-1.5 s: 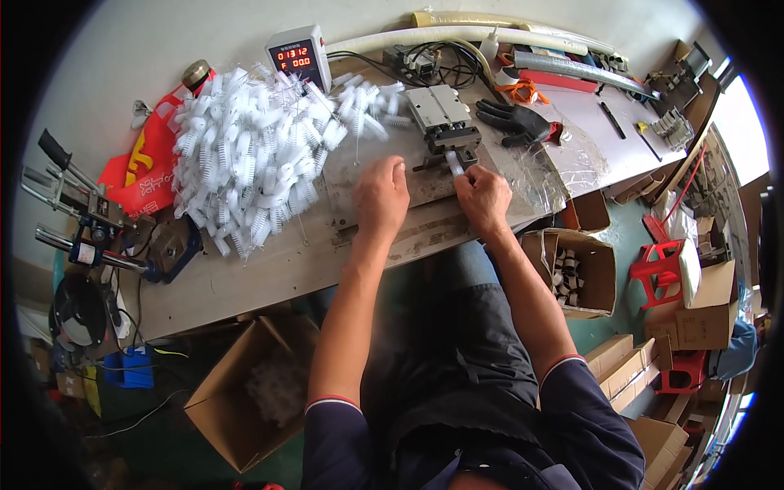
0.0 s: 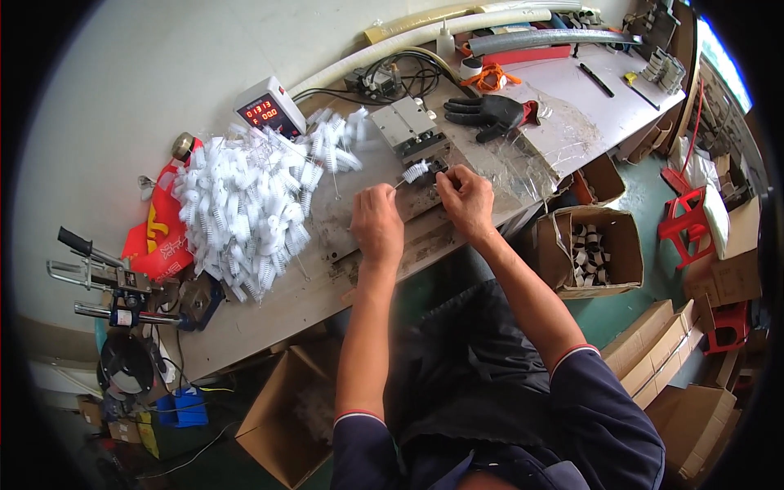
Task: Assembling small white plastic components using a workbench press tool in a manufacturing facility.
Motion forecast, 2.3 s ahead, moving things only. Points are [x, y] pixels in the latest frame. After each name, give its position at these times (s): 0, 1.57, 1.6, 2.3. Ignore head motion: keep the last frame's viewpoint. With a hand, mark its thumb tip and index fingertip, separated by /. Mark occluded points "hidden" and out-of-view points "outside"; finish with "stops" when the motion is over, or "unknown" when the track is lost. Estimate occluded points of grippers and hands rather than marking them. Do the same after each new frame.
small white bristle brush component: [415, 173] hidden hidden [330, 187]
left hand: [394, 191]/[389, 190] [419, 199]/[419, 191] [419, 200]/[419, 190] [336, 189]/[328, 191]
right hand: [442, 177]/[447, 185] [427, 184]/[426, 181] [426, 183]/[425, 181] [424, 184]/[417, 183]

